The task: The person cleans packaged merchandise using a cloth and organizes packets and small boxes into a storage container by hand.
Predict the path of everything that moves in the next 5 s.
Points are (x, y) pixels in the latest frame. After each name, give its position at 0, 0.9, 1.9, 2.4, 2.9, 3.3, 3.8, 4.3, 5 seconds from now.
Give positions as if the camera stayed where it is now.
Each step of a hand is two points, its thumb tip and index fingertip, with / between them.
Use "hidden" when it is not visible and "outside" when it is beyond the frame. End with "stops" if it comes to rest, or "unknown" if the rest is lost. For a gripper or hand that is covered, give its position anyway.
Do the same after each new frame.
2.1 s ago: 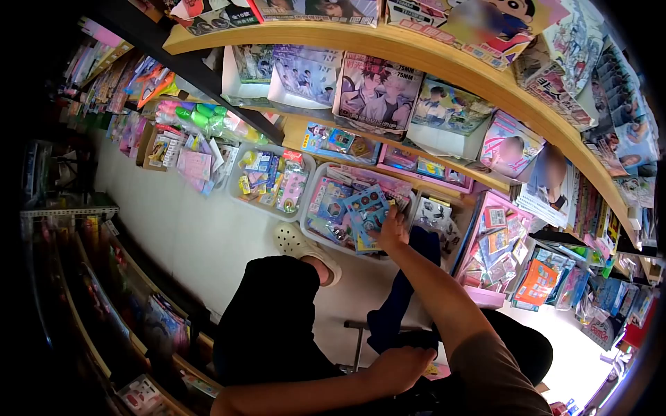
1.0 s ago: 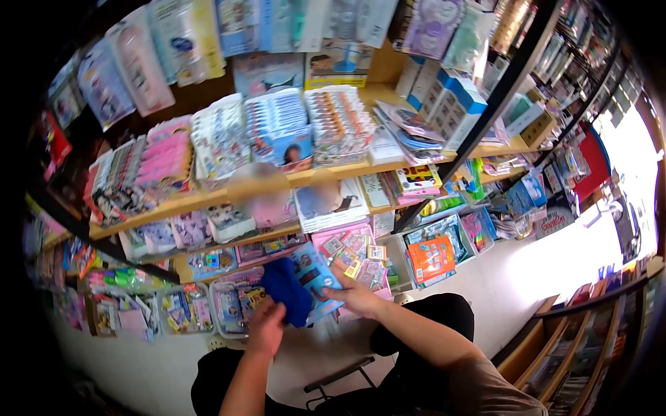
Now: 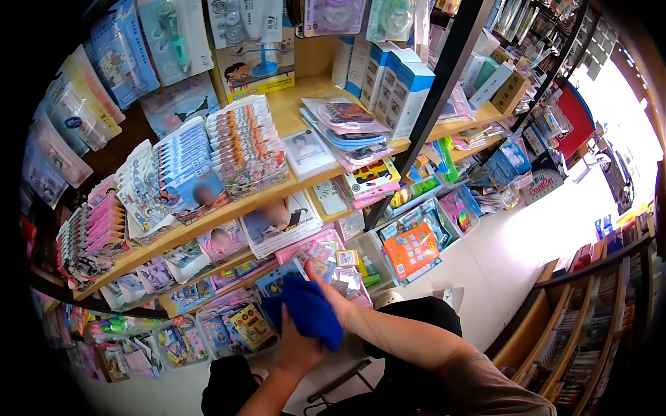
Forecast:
dark blue cloth: (307, 309) (302, 299) (300, 313) (264, 281) (269, 282) (286, 299) (253, 297) (268, 284) (288, 299)
blue magnet kit box: (281, 281) (303, 273) (290, 276) (293, 314) (294, 331) (301, 288) (284, 312) (291, 303) (329, 318)
left hand: (333, 335)/(326, 306) (316, 306)/(307, 284) (323, 326)/(321, 313) (273, 289)/(277, 274) (260, 290)/(268, 280) (307, 310)/(303, 292) (256, 297)/(257, 288) (276, 284)/(291, 271) (317, 309)/(310, 289)
right hand: (308, 264)/(280, 286) (309, 268)/(285, 281) (303, 269)/(281, 284) (284, 298)/(280, 276) (277, 310)/(279, 289) (300, 267)/(283, 275) (276, 315)/(268, 302) (290, 286)/(301, 258) (296, 281)/(277, 292)

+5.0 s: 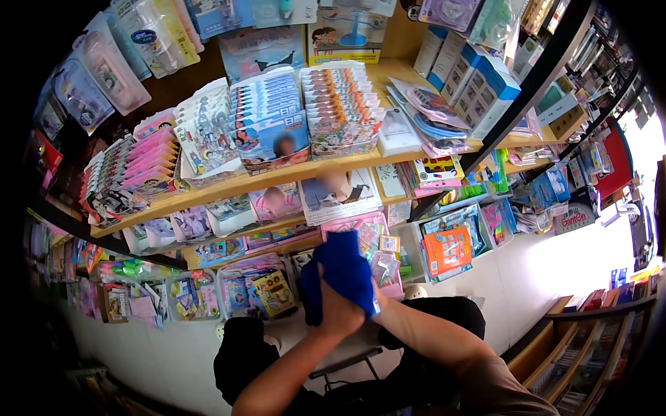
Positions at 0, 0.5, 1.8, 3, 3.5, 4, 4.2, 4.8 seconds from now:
dark blue cloth: (341, 272) (355, 289) (342, 278) (318, 285) (302, 278) (335, 271) (359, 287) (343, 285)
blue magnet kit box: (373, 300) (359, 248) hidden (342, 254) (348, 252) (343, 304) (330, 250) (332, 257)
left hand: (369, 288)/(367, 266) (384, 317)/(391, 298) (366, 288)/(367, 273) (317, 265)/(326, 256) (308, 268)/(309, 259) (339, 270)/(312, 245) (353, 286)/(330, 259) (349, 286)/(331, 261)
right hand: (349, 256)/(325, 264) (362, 240)/(333, 249) (351, 257)/(322, 260) (350, 238)/(363, 218) (372, 224)/(341, 231) (329, 273)/(319, 264) (344, 266)/(333, 251) (354, 251)/(324, 249)

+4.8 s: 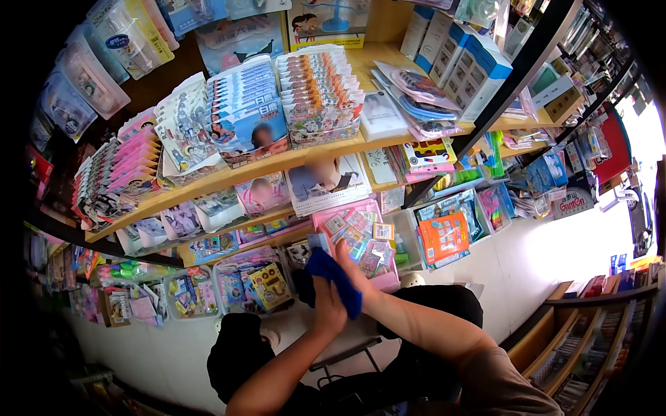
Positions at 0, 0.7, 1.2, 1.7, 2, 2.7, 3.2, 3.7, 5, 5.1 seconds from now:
dark blue cloth: (333, 277) (301, 270) (318, 265) (323, 266) (294, 264) (281, 287) (300, 303) (301, 328) (285, 321) (283, 318)
blue magnet kit box: (321, 248) (324, 284) (332, 313) (350, 302) (326, 282) (391, 189) (434, 153) stops
left hand: (339, 277)/(319, 252) (319, 272)/(298, 252) (304, 258)/(306, 269) (312, 263)/(308, 273) (280, 255)/(283, 261) (246, 262)/(265, 261) (277, 282)/(294, 289) (337, 345)/(329, 352) (321, 343)/(315, 348) (322, 343)/(316, 347)
right hand: (341, 241)/(312, 240) (310, 281)/(307, 257) (317, 304)/(308, 294) (336, 279)/(329, 270) (336, 279)/(332, 272) (421, 204)/(411, 201) (457, 163)/(450, 166) (283, 300)/(287, 295) (264, 282)/(268, 271) (263, 275)/(267, 268)

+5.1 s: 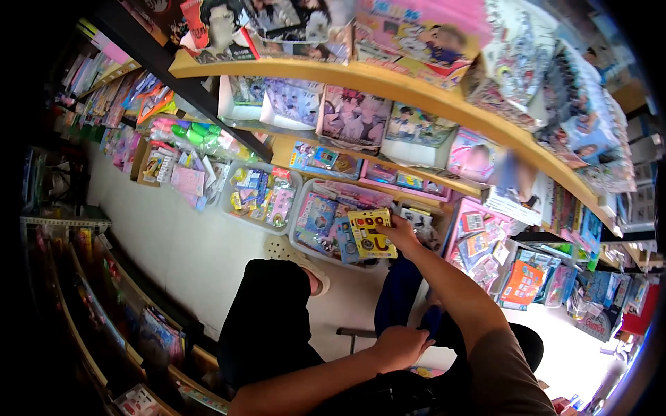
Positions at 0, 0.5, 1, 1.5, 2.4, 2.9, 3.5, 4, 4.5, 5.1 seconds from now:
dark blue cloth: (398, 296) (454, 293) (466, 245) (493, 247) (461, 290) (488, 297) (489, 278) (491, 269) (474, 260) (477, 296)
yellow magnet kit box: (373, 233) (511, 264) (498, 299) (500, 305) (539, 270) (526, 261) (516, 286) (509, 295) (500, 298) (511, 272)
left hand: (431, 343)/(416, 343) (435, 276)/(458, 272) (458, 242)/(469, 237) (477, 261)/(484, 261) (472, 300)/(479, 285) (485, 320)/(505, 288) (505, 285)/(508, 255) (510, 280)/(512, 244) (489, 267)/(486, 238) (501, 275)/(499, 254)
right hand: (378, 229)/(382, 222) (529, 258)/(524, 247) (515, 269)/(497, 263) (517, 275)/(501, 269) (555, 251)/(538, 243) (544, 255)/(513, 250) (533, 260)/(500, 249) (528, 265)/(492, 254) (513, 284)/(495, 252) (509, 275)/(509, 247)

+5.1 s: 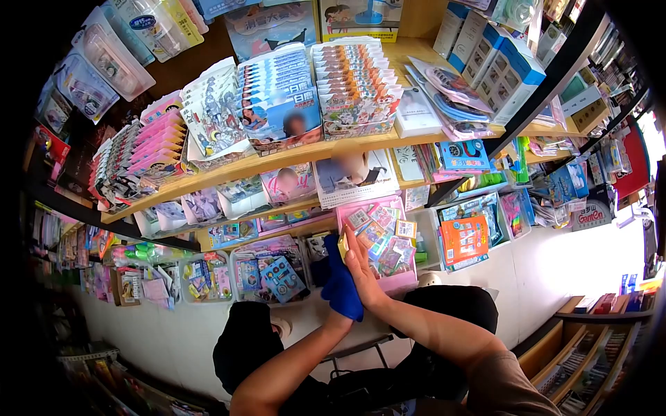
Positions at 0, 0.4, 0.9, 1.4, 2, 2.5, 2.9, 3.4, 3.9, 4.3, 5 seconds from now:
dark blue cloth: (340, 283) (334, 274) (305, 256) (316, 268) (310, 256) (322, 257) (348, 272) (352, 270) (330, 269) (328, 272) (320, 283)
yellow magnet kit box: (344, 252) (352, 266) (343, 283) (352, 255) (335, 283) (358, 283) (378, 277) (402, 267) (352, 271) (344, 248) (332, 279)
left hand: (350, 256)/(348, 239) (349, 257)/(332, 238) (331, 259)/(322, 237) (324, 244)/(307, 223) (338, 265)/(327, 244) (356, 276)/(351, 254) (375, 288)/(368, 257) (371, 297)/(370, 265) (351, 260)/(339, 241) (340, 251)/(329, 235) (328, 255)/(346, 242)
right hand: (347, 254)/(349, 229) (356, 245)/(344, 232) (345, 259)/(323, 259) (360, 228)/(351, 223) (336, 255)/(328, 246) (352, 246)/(324, 251) (329, 256)/(321, 245) (377, 225)/(343, 234) (353, 246)/(336, 240) (343, 255)/(352, 230) (320, 280)/(339, 237)

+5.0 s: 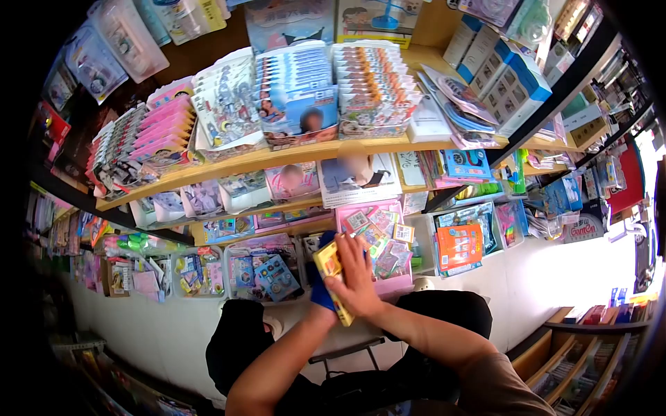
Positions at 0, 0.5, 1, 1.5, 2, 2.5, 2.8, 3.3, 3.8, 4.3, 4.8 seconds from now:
dark blue cloth: (321, 283) (344, 286) (298, 262) (312, 262) (305, 277) (325, 326) (301, 330) (299, 319) (288, 303) (329, 295) (332, 270)
yellow magnet kit box: (333, 279) (351, 240) (329, 243) (414, 193) (470, 163) stops
blue magnet kit box: (276, 278) (276, 278) (276, 278) (276, 278) (276, 278) (276, 278) (269, 277) (270, 279) (331, 254) (318, 261) (360, 272)
left hand: (331, 255)/(348, 243) (348, 262)/(358, 252) (295, 232)/(325, 226) (291, 236)/(321, 238) (293, 255)/(315, 258) (327, 332)/(334, 326) (320, 343)/(316, 326) (307, 325)/(309, 313) (293, 297)/(296, 282) (356, 319)/(355, 294) (367, 280)/(356, 253)
right hand: (323, 279)/(343, 237) (344, 248)/(359, 221) (349, 248)/(359, 235) (438, 219)/(431, 218) (499, 170)/(489, 171) (312, 272)/(312, 269) (277, 278)/(286, 265) (278, 273)/(279, 268) (355, 235)/(349, 230) (360, 247)/(312, 261) (392, 234)/(340, 240)

